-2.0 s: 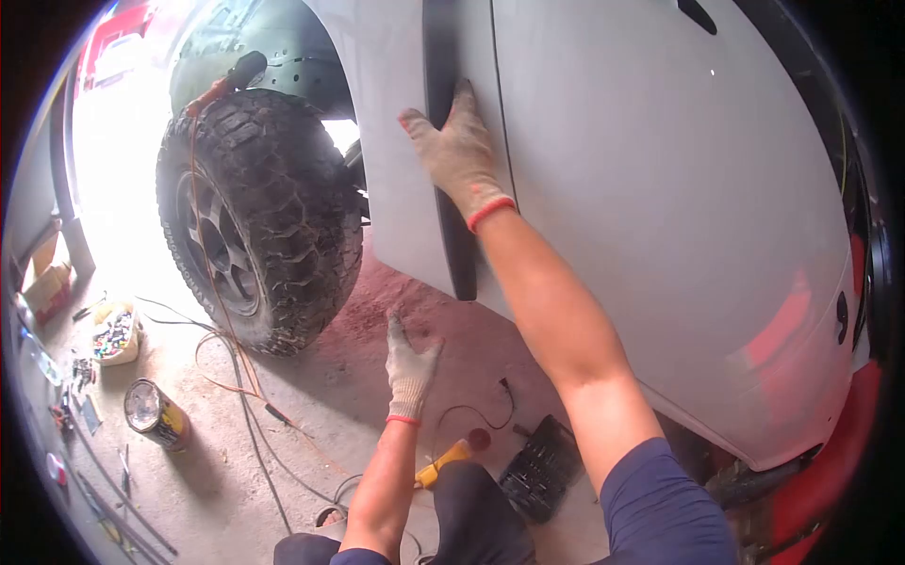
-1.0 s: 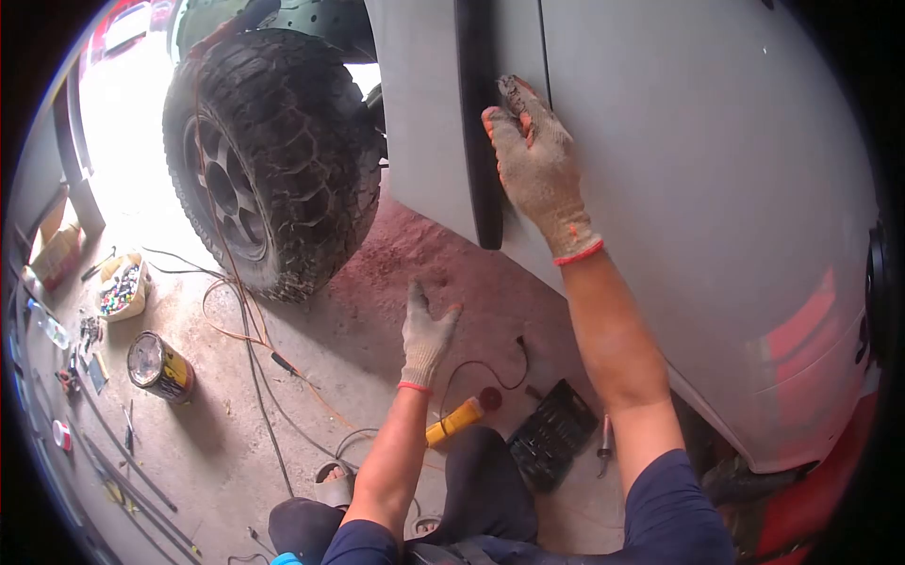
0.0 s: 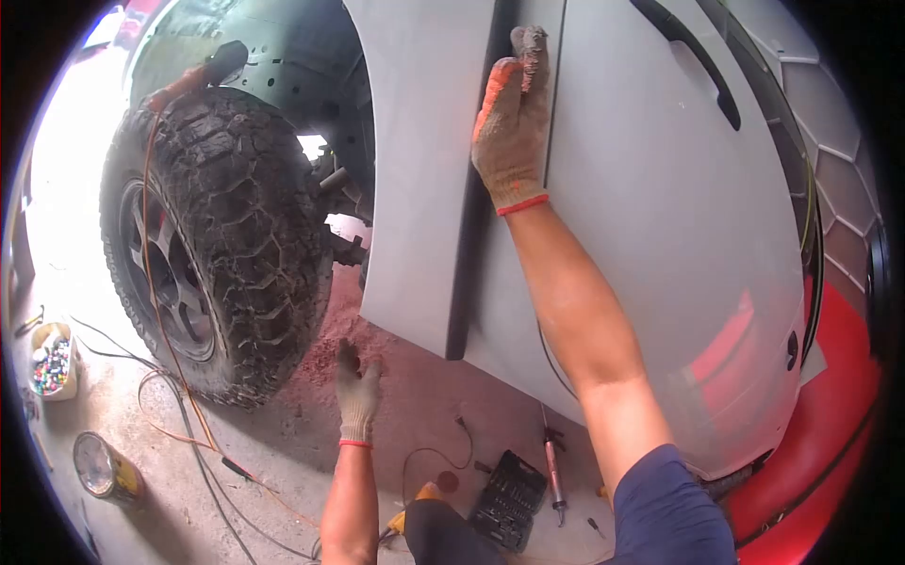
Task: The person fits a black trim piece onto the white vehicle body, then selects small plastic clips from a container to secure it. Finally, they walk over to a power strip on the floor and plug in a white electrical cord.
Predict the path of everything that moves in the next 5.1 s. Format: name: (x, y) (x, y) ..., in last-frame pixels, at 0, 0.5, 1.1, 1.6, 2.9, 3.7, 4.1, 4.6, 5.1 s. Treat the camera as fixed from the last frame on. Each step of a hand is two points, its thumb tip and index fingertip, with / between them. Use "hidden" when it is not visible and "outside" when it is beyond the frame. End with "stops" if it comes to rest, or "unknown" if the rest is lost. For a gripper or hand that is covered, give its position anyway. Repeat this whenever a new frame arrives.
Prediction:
long black trim strip: (481, 134) (476, 158) (475, 214) (470, 260) (487, 169) outside outside outside outside
left hand: (377, 355)/(343, 336) (369, 365)/(336, 352) (364, 353)/(340, 345) (368, 369)/(347, 362) (458, 358)/(442, 358) unknown
right hand: (511, 60)/(528, 32) (514, 115)/(527, 71) (511, 350)/(524, 298) (446, 344)/(458, 301) (456, 346)/(466, 322) unknown

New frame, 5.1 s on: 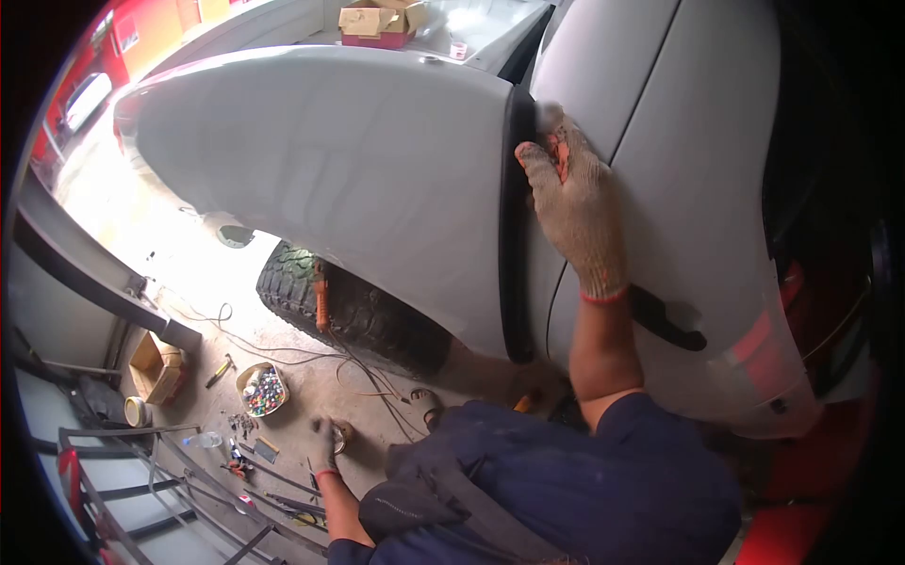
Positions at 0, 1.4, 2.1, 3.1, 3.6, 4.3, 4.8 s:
long black trim strip: (515, 233) (508, 180) (517, 166) (515, 188) (518, 196) (518, 204) (518, 204)
left hand: (325, 415)/(320, 415) (458, 63)/(481, 46) (493, 84)/(513, 90) (520, 73)/(510, 84) (516, 70)/(506, 82) (526, 65)/(511, 81) (520, 49)/(506, 74)
right hand: (528, 141)/(539, 119) (534, 137)/(551, 128) (528, 128)/(532, 127) (530, 155)/(544, 154) (530, 154)/(551, 158) (548, 156)/(562, 146) (557, 137)/(571, 132)

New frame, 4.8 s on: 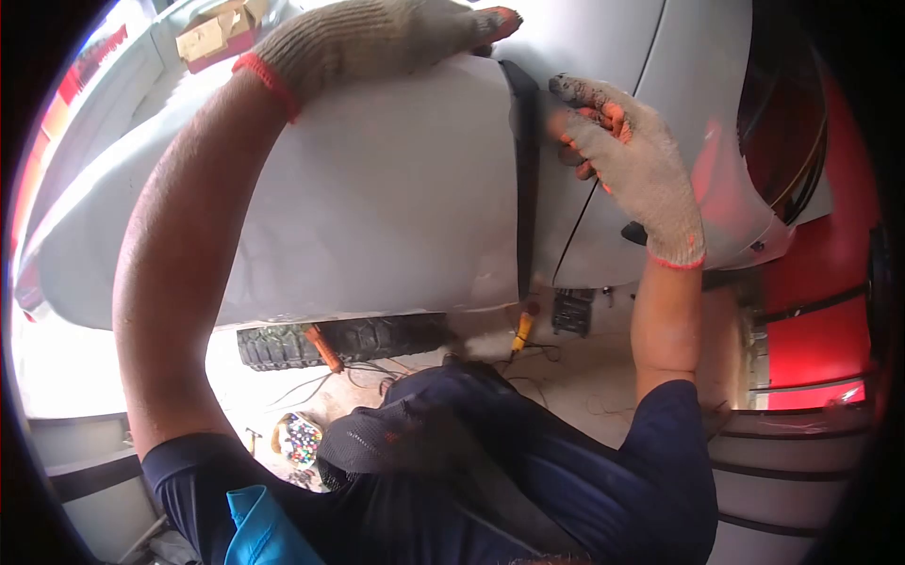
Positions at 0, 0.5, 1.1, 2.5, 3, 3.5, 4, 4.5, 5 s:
long black trim strip: (527, 191) (527, 182) (517, 166) (528, 184) (427, 141) (394, 113) (514, 149) (464, 200) (214, 288)
left hand: (510, 17)/(467, 42) (32, 274)/(37, 242) (44, 317)/(37, 262) (136, 377)/(110, 349) (123, 335)/(125, 308) (91, 339)/(78, 325) (87, 352)/(69, 352) (85, 365)/(73, 328) (321, 473)/(321, 477)
right hand: (562, 113)/(559, 94) (547, 109)/(549, 101) (548, 107)/(548, 107) (537, 141)/(543, 72) (543, 143)/(547, 72) (541, 147)/(546, 75) (538, 150)/(533, 74) (534, 140)/(535, 80) (551, 182)/(539, 147)

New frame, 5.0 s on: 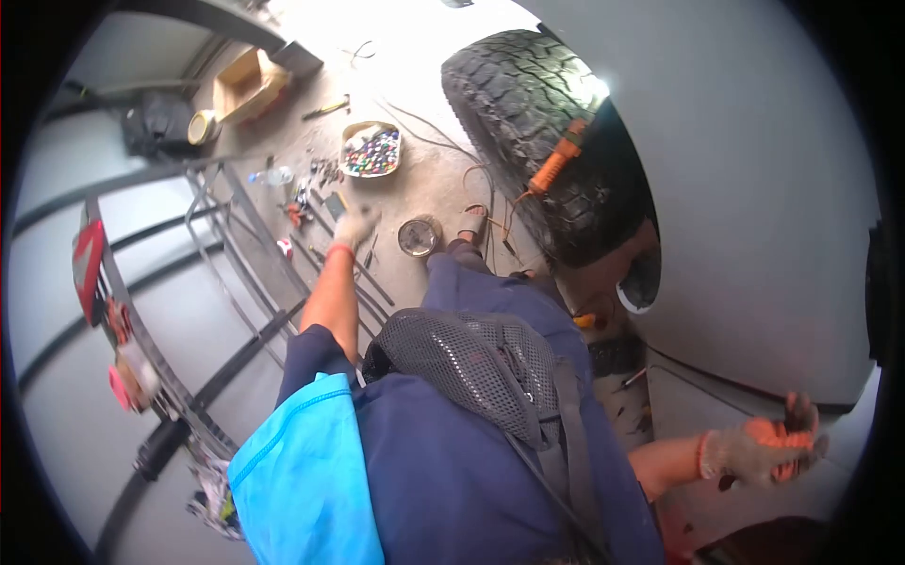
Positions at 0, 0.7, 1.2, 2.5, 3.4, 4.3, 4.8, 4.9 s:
left hand: (379, 210)/(370, 209) (406, 298)/(396, 294) (367, 258)/(364, 261) (334, 155)/(333, 156) (370, 157)/(365, 153) (376, 141)/(372, 139) stops
right hand: (807, 440)/(819, 417) (553, 276)/(550, 256) (512, 237)/(519, 225) (370, 134)/(378, 138) (384, 184)/(385, 192) stops

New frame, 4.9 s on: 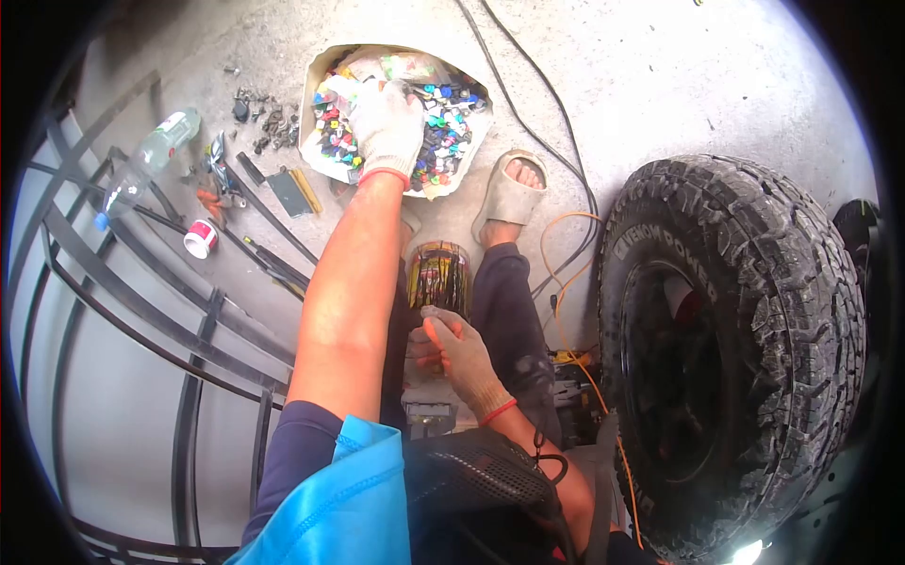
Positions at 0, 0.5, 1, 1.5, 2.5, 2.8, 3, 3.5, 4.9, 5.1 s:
long black trim strip: hidden hidden hidden hidden outside outside (687, 559) (690, 556) (685, 562) (683, 564)
small plastic clip: hidden (404, 84) (361, 143) hidden hidden hidden hidden hidden hidden hidden
left hand: (412, 92)/(397, 88) (420, 103)/(411, 96) (376, 149)/(376, 138) unknown
right hand: (430, 315)/(422, 309) (427, 316)/(421, 310) (442, 325)/(438, 311) (551, 545)/(550, 522) outside outside stops

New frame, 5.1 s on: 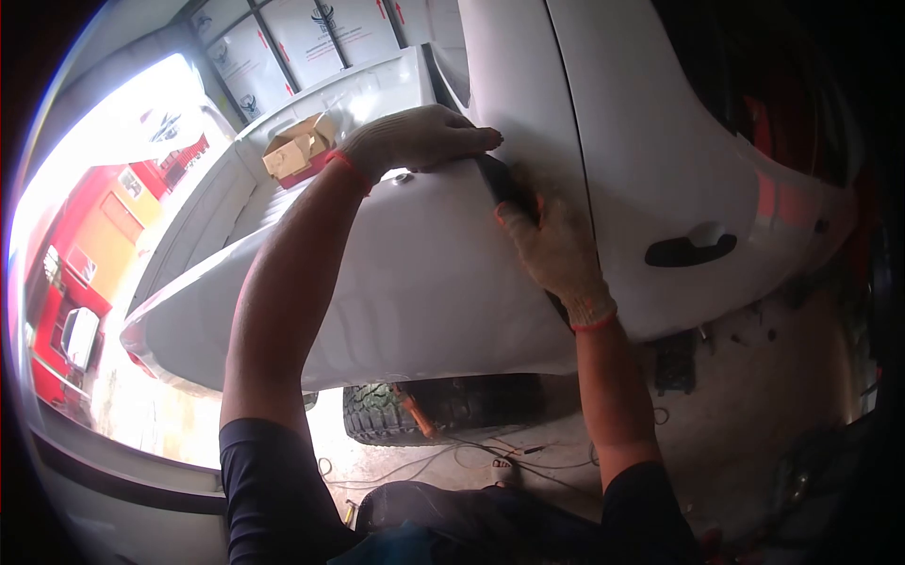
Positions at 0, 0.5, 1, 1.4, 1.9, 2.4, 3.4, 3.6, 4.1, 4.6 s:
long black trim strip: (530, 247) (533, 249) (532, 250) (531, 241) (528, 242) (529, 246) (535, 253) (533, 252) (533, 252) (577, 231)
left hand: (498, 136)/(472, 150) (507, 134)/(457, 154) (462, 154)/(464, 158) (465, 153)/(464, 163) (465, 157)/(453, 156) (476, 149)/(462, 160) (463, 151)/(451, 147) (460, 152)/(450, 149) (457, 152)/(453, 156) (249, 263)/(252, 241)
right hand: (504, 201)/(513, 177) (505, 197)/(510, 166) (504, 199)/(517, 163) (501, 200)/(511, 167) (501, 203)/(513, 168) (502, 201)/(515, 169) (504, 203)/(510, 172) (502, 201)/(507, 172) (503, 202)/(513, 173) (589, 186)/(580, 171)

